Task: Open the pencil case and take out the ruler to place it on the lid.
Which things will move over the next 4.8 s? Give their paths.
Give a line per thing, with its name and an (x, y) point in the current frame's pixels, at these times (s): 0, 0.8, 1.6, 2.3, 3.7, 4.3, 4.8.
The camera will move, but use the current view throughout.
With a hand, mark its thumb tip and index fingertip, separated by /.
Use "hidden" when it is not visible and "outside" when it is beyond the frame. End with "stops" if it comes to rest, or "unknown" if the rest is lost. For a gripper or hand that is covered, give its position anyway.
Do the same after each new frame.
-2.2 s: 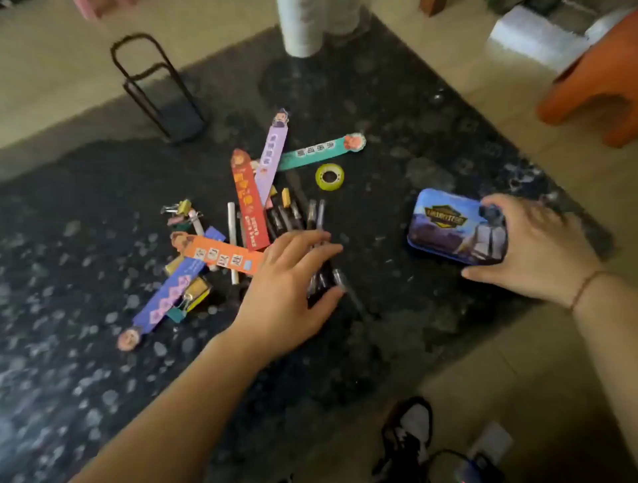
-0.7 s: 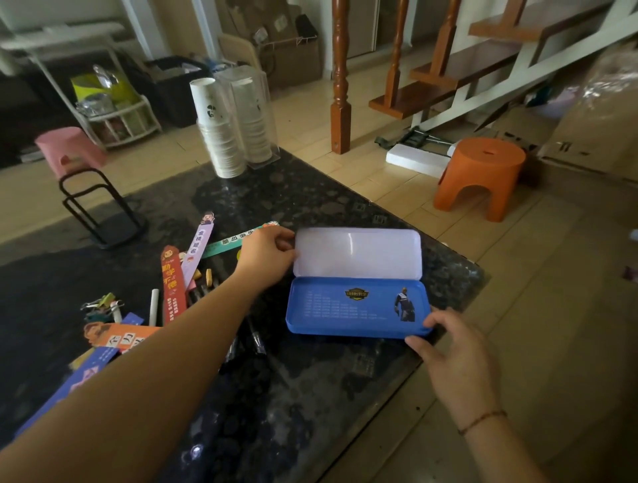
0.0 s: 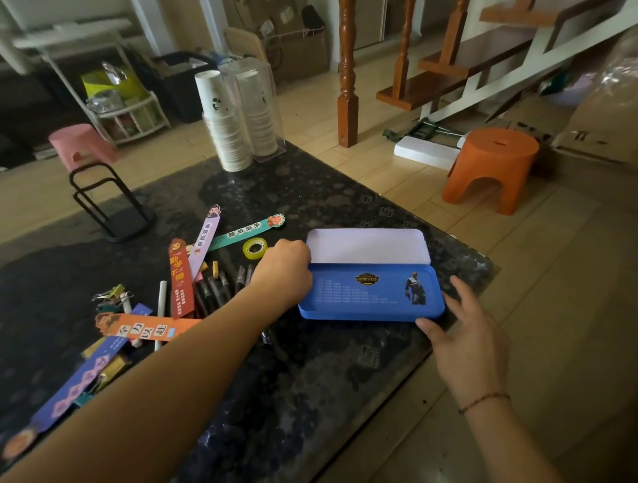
blue inner tray: (371, 292) (205, 456) outside stops
dark blue bookmark ruler: (78, 384) (78, 384) (95, 366) (28, 406) (136, 477) (137, 411) (125, 417)
orange bookmark ruler: (150, 328) (150, 328) (150, 328) (153, 294) (130, 399) (144, 393) hidden
red bookmark ruler: (180, 279) (180, 279) (180, 279) (180, 279) (202, 271) (198, 272) (181, 328)
left hand: (302, 266)/(307, 261) (175, 412)/(186, 401) (60, 398)/(34, 383) outside (116, 374)/(147, 354) (138, 399)/(142, 358) unknown
right hand: (413, 320)/(455, 277) (324, 433)/(330, 387) (211, 332)/(221, 312) (189, 337)/(189, 329) (200, 314)/(185, 275) (186, 311)/(184, 306) unknown

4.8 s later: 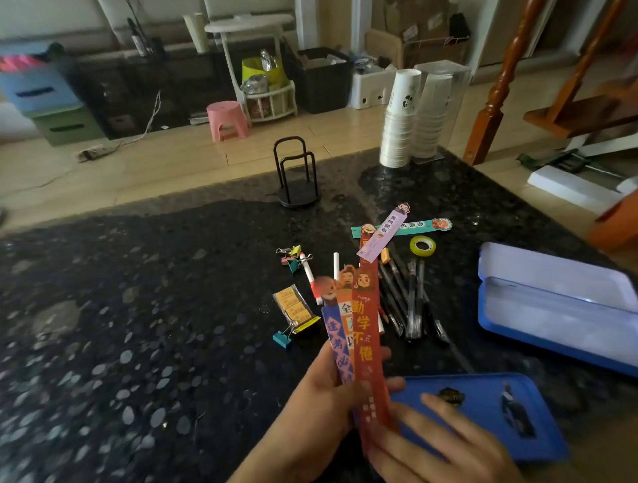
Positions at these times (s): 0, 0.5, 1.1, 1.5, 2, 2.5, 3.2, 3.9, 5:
dark blue bookmark ruler: (317, 361) (307, 363) (316, 373) (307, 366) (299, 347) (348, 445) hidden hidden hidden
red bookmark ruler: (354, 298) (332, 351) (341, 361) hidden hidden hidden (309, 298) (395, 315) hidden
dark red bookmark ruler: (366, 247) (370, 270) (370, 331) (337, 366) (325, 367) (334, 367) (317, 294) (378, 308) hidden
lilac bookmark ruler: (384, 233) (384, 233) (384, 233) (384, 233) (380, 230) (337, 284) (323, 349) (385, 388) hidden
green bookmark ruler: (404, 228) (404, 228) (404, 228) (404, 228) (404, 228) (404, 228) (400, 229) (443, 328) (511, 391)

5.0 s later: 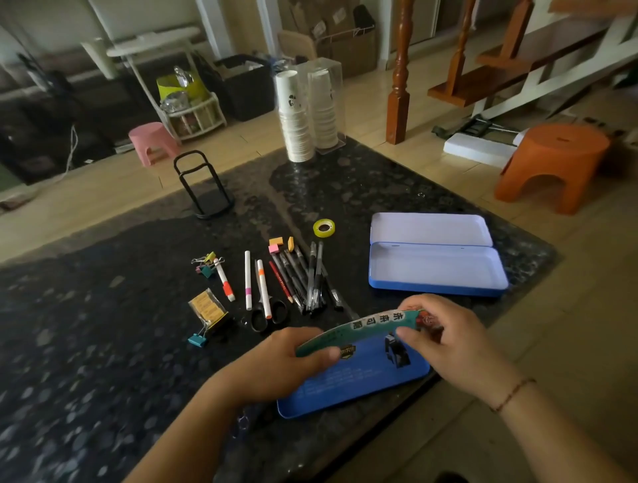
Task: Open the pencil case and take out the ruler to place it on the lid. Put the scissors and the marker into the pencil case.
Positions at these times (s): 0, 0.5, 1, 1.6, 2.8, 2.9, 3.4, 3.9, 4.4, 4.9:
green bookmark ruler: (364, 330) (368, 327) (377, 318) (428, 259) (428, 277) (424, 278) stops
black-handled scissors: (266, 304) (266, 304) (266, 304) (266, 304) (266, 304) (266, 304) (267, 307) (248, 312) (286, 287) (458, 260)
left hand: (339, 346)/(336, 361) (322, 318)/(329, 337) (335, 300)/(338, 321) (383, 238)/(391, 254) (368, 285)/(370, 287) (370, 291)/(368, 293) (272, 329)/(260, 315) (238, 330)/(235, 331) (243, 292)/(260, 297) (384, 281)/(384, 241)
right hand: (397, 329)/(396, 317) (393, 328)/(388, 309) (407, 322)/(404, 291) (460, 277)/(450, 261) (460, 296)/(471, 282) (458, 296)/(469, 283) (406, 265)/(410, 261) (300, 321)/(302, 313) (294, 308)/(301, 265) (465, 270)/(463, 252)

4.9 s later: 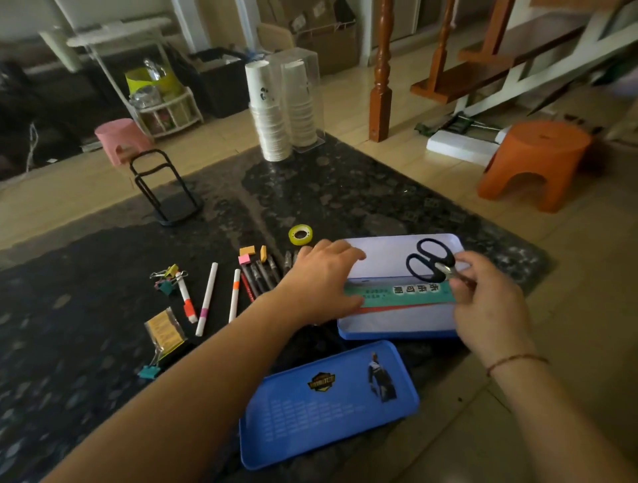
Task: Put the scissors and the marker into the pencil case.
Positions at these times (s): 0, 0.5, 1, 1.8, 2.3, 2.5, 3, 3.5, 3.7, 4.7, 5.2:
black-handled scissors: (446, 269) (416, 299) (376, 310) stops
white marker with orange band: (234, 296) (234, 296) (234, 296) (237, 283) (356, 272) (397, 279) (394, 283) (386, 285) stops
white marker with purple band: (206, 299) (206, 299) (206, 299) (206, 299) (206, 299) (206, 299) (206, 299) (206, 299) (216, 276) (371, 255) (408, 289)
left hand: (365, 296)/(365, 250) (362, 302)/(360, 283) (368, 327)/(363, 263) (251, 308)/(237, 302) (328, 279)/(335, 267) (363, 276)/(373, 269) (358, 280)/(364, 276) (239, 294)/(225, 277) (223, 294)/(213, 275) (375, 258)/(356, 243) (358, 289)/(366, 281)
right hand: (454, 281)/(451, 261) (426, 300)/(414, 275) (378, 309)/(365, 290) (376, 295)/(370, 284) (408, 271)/(405, 248) (420, 279)/(424, 275) (421, 283)/(428, 275) (414, 277)/(423, 266) (412, 273)/(417, 263) (414, 276)/(408, 276) (434, 286)/(433, 284)

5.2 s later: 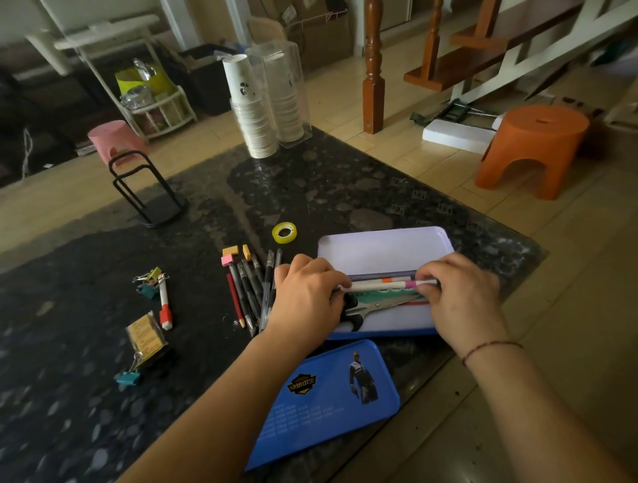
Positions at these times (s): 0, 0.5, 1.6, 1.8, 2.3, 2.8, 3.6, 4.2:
short white marker with red cap: (164, 303) (164, 303) (173, 291) (167, 256) (397, 285) (387, 293) (393, 294) (393, 295)
left hand: (339, 287)/(348, 279) (344, 286)/(351, 282) (164, 312)/(163, 302) (148, 275)/(154, 265) (364, 292)/(367, 280) (356, 301)/(359, 291) (365, 289)/(368, 285) (368, 289)/(370, 290)
right hand: (417, 282)/(417, 280) (422, 282)/(415, 276) (422, 273)/(416, 268) (432, 261)/(427, 251) (422, 276)/(420, 273) (410, 288)/(410, 283) (411, 289)/(411, 281) (418, 291)/(413, 288)

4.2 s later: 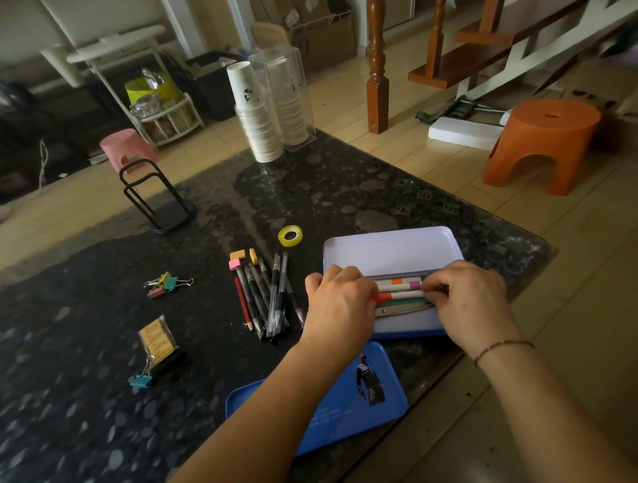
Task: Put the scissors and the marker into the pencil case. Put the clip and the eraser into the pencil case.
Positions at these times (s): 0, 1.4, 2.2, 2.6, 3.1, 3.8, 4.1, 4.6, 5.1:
short white marker with red cap: (400, 296) (376, 297) stops
green binder clip: (170, 284) (229, 310) (467, 279) (455, 280) stops
yellow binder clip: (163, 278) (217, 313) hidden hidden hidden (471, 319) stops
left hand: (373, 291)/(375, 292) (233, 320)/(243, 295) (415, 287)/(426, 274) (410, 294)/(425, 284) (426, 287)/(444, 288) (456, 339)/(451, 317) (458, 343)/(464, 304) (207, 354)/(198, 331) (163, 379)/(147, 367)
right hand: (424, 292)/(419, 290) (411, 280)/(408, 275) (461, 282)/(461, 270) (443, 286)/(455, 278) (448, 254)/(439, 241) (461, 286)/(454, 282) (453, 295)/(458, 277) (403, 264)/(406, 248) (325, 295)/(321, 284)

